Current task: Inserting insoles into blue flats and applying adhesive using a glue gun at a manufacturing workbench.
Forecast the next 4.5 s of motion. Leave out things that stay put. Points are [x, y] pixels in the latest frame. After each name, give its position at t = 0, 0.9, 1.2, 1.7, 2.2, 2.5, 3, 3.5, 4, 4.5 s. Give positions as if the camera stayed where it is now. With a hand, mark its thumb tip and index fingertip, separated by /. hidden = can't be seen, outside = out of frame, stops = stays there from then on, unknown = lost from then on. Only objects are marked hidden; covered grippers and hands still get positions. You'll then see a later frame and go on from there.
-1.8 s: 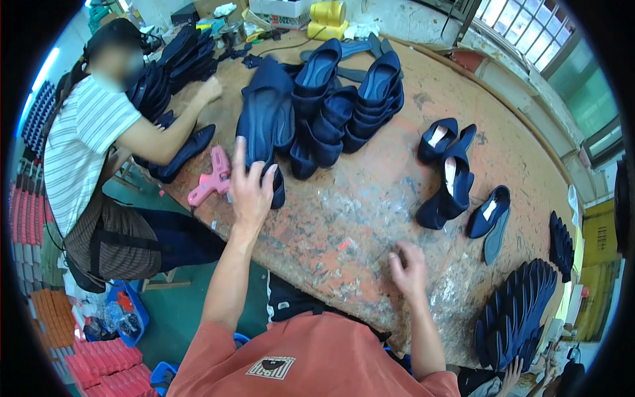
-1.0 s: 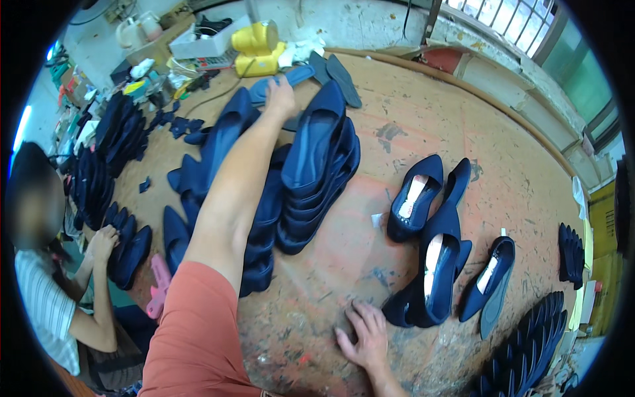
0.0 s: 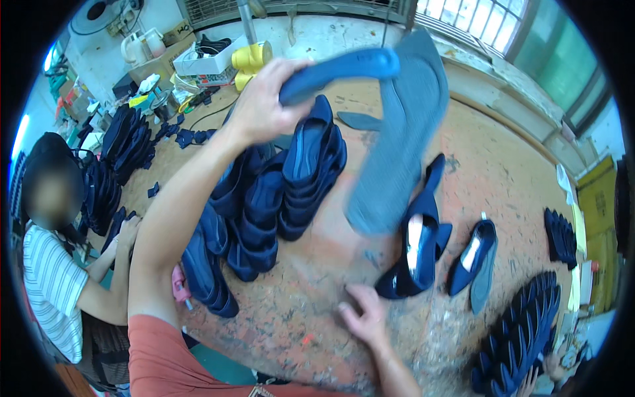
navy pointed flat shoe: [420, 238] [413, 231] [345, 329] [323, 364] [334, 362] [332, 362] [333, 365] [326, 367] [335, 368] [336, 371]
blue and grey insole: [412, 104] [413, 369] [423, 365] [325, 372] [331, 366] [329, 366] [333, 374] stops
blue and grey insole: [339, 71] [312, 273] stops
blue and grey insole: [385, 177] [262, 294] stops
left hand: [307, 100]/[310, 64] [418, 283]/[402, 260] [307, 354]/[293, 350] [297, 376]/[295, 342] [297, 376]/[293, 345] [294, 371]/[291, 360] [316, 373]/[336, 353] [322, 384]/[351, 360] [329, 383]/[354, 367] [312, 367]/[327, 347]
right hand: [342, 308]/[348, 290] [430, 344]/[426, 334] [413, 346]/[434, 344] [341, 367]/[335, 358] [323, 365]/[312, 352] [328, 369]/[318, 353] [375, 360]/[378, 351] [357, 372]/[362, 346] [362, 367]/[373, 334] [378, 373]/[380, 358]

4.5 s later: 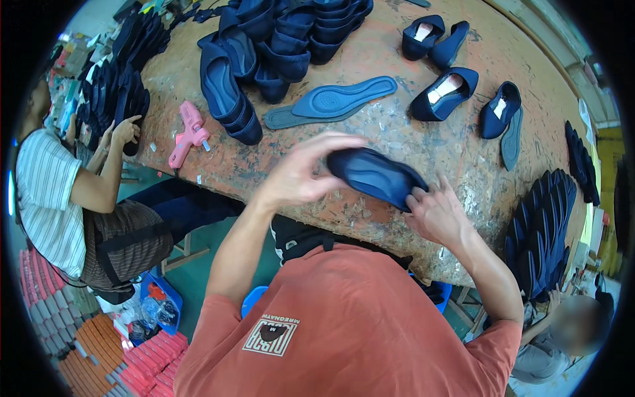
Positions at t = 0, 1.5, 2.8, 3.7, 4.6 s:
navy pointed flat shoe: [377, 179] [208, 68] [208, 68] hidden hidden
navy pointed flat shoe: [443, 94] [443, 94] [362, 189] [367, 190] [367, 190]
blue and grey insole: [371, 177] [209, 72] [209, 72] hidden hidden
blue and grey insole: [343, 98] [357, 132] [372, 191] [365, 193] [364, 191]
left hand: [345, 185]/[366, 144] [304, 105]/[306, 87] [331, 211]/[332, 160] [322, 217]/[322, 198] [330, 229]/[365, 194]
right hand: [412, 223]/[414, 203] [332, 125]/[333, 112] [391, 208]/[391, 193] [359, 204]/[350, 183] [391, 215]/[396, 180]

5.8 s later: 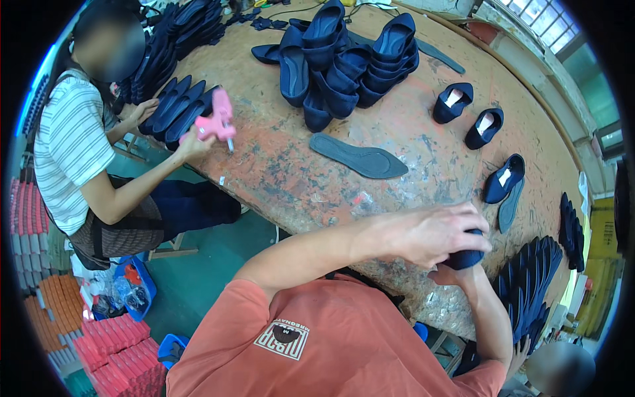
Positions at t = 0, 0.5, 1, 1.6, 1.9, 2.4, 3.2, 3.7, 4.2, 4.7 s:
navy pointed flat shoe: [462, 250] [374, 221] [372, 224] [274, 125] stops
navy pointed flat shoe: [452, 102] [452, 102] [452, 102] [452, 102] [444, 100] [375, 220] [380, 224] [380, 223] [388, 223] [378, 224]
blue and grey insole: hidden [365, 217] [361, 219] [262, 123] stops
blue and grey insole: [359, 157] [359, 157] [347, 154] [440, 247] [438, 240] [377, 226] [378, 229] [385, 225] [381, 223] hidden
left hand: [445, 252]/[484, 245] [341, 216]/[356, 192] [336, 219]/[347, 189] [353, 141]/[339, 110] [438, 124]/[427, 112] [336, 237]/[348, 194] [337, 243]/[348, 222] [352, 244]/[376, 218] [340, 253]/[377, 225] [377, 254]/[404, 230]
right hand: [432, 267]/[427, 237] [389, 265]/[385, 227] [360, 159]/[363, 143] [443, 239]/[444, 221] [429, 243]/[449, 235] [392, 239]/[392, 226] [362, 236]/[353, 218] [408, 224]/[420, 203] [387, 245]/[390, 224] [399, 245]/[419, 202]

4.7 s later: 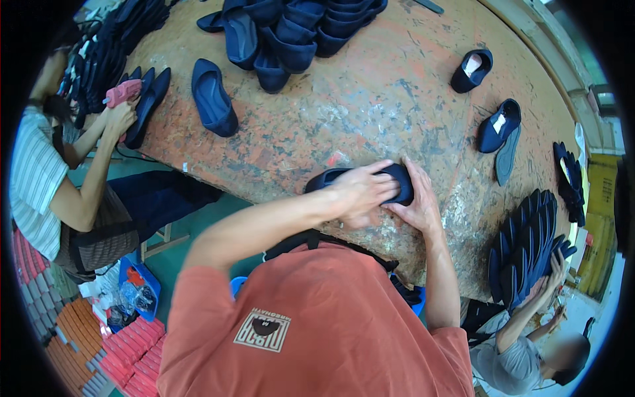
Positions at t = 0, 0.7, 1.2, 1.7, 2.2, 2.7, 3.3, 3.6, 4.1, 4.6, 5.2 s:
navy pointed flat shoe: [362, 186] [442, 196] [359, 187] [322, 136] [212, 84] stops
navy pointed flat shoe: [471, 70] [471, 70] [471, 70] [471, 70] [471, 70] [471, 70] [471, 70] [430, 105] [389, 121] [352, 179] [362, 198]
navy pointed flat shoe: [498, 125] [498, 125] [498, 125] [498, 125] [498, 125] [498, 125] [511, 121] [463, 120] [439, 131] stops
blue and grey insole: hidden hidden hidden [314, 139] [212, 88] stops
blue and grey insole: [429, 5] [429, 5] [429, 5] [429, 5] outside [417, 2] [471, 92] [401, 122] [472, 217] [465, 227] [372, 202]
blue and grey insole: hidden hidden hidden hidden hidden hidden outside outside [343, 95] stops
blue and grey insole: hidden hidden hidden hidden hidden hidden hidden outside [323, 79] stops
left hand: [365, 219]/[393, 190] [421, 213]/[466, 194] [310, 178]/[313, 158] [277, 154]/[262, 150] [227, 108]/[215, 95] outside outside outside [380, 164]/[396, 138] [313, 204]/[300, 199] [318, 218]/[323, 175]
right hand: [389, 206]/[407, 158] [406, 220]/[401, 180] [304, 196]/[307, 157] [417, 166]/[420, 146] [424, 15]/[431, 5] [413, 36]/[416, 33] [473, 130]/[476, 130] [413, 154]/[423, 155] [460, 231]/[473, 211] [446, 219]/[452, 213] [347, 203]/[341, 193]

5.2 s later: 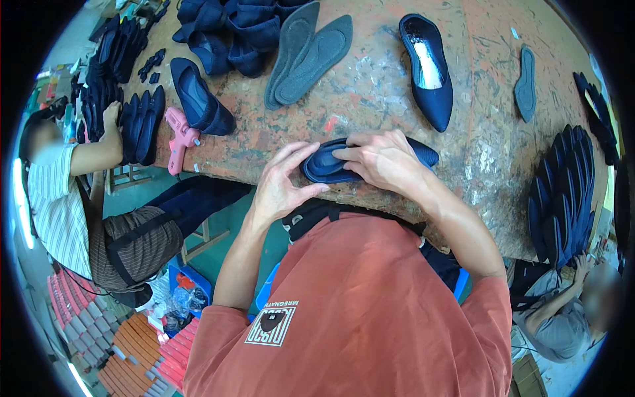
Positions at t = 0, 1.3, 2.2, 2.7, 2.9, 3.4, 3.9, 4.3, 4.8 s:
navy pointed flat shoe: [367, 159] [376, 154] [363, 158] [411, 131] [433, 149] [356, 148] [260, 103] [188, 83] [188, 81]
blue and grey insole: [362, 161] [369, 157] hidden hidden hidden hidden [253, 109] [189, 85] [187, 83]
blue and grey insole: [315, 61] [315, 61] [315, 61] [315, 61] [315, 61] [315, 61] [315, 61] [330, 101] [432, 183]
left hand: [324, 190]/[317, 144] [346, 195]/[363, 155] [374, 197]/[407, 160] [392, 147]/[419, 102] [407, 165]/[448, 139] [312, 154]/[317, 132] [233, 144]/[210, 147] [217, 105]/[210, 105] [403, 87]/[414, 57]
right hand: [350, 168]/[342, 158] [391, 179]/[393, 166] [403, 177]/[409, 124] [428, 178]/[433, 158] [428, 192]/[415, 160] [317, 178]/[311, 135] [373, 78]/[351, 57] [348, 108]/[329, 96] [426, 194]/[445, 178]

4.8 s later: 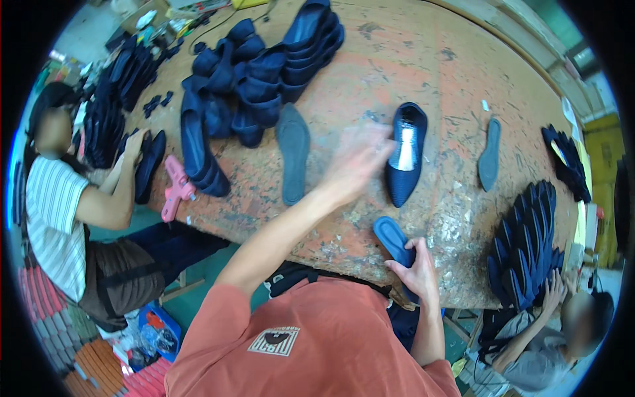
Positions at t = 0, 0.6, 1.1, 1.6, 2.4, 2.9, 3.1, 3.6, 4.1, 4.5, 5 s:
navy pointed flat shoe: [406, 154] [332, 235] [340, 236] [344, 235] [349, 233] [342, 234] [343, 236] [344, 235] [379, 228] [346, 231] [326, 235]
blue and grey insole: [397, 253] [375, 231] [342, 239] [345, 239] [344, 236] [337, 238] [334, 240] [327, 243] [323, 243] [319, 243] [314, 242]
left hand: [377, 171]/[389, 145] [356, 258]/[352, 233] [305, 255]/[305, 215] [305, 257]/[305, 216] [321, 259]/[344, 227] [325, 278]/[353, 241] [357, 271]/[378, 236] [318, 257]/[327, 212] [350, 243]/[375, 213] [306, 233]/[306, 215] [281, 237]/[270, 233]
right hand: [392, 261]/[409, 247] [389, 238]/[391, 225] [335, 239]/[324, 228] [327, 241]/[317, 230] [379, 239]/[390, 221] [368, 254]/[371, 219] [375, 251]/[381, 203] [377, 249]/[376, 214] [410, 260]/[408, 243] [304, 247]/[302, 215] [469, 161]/[487, 154]

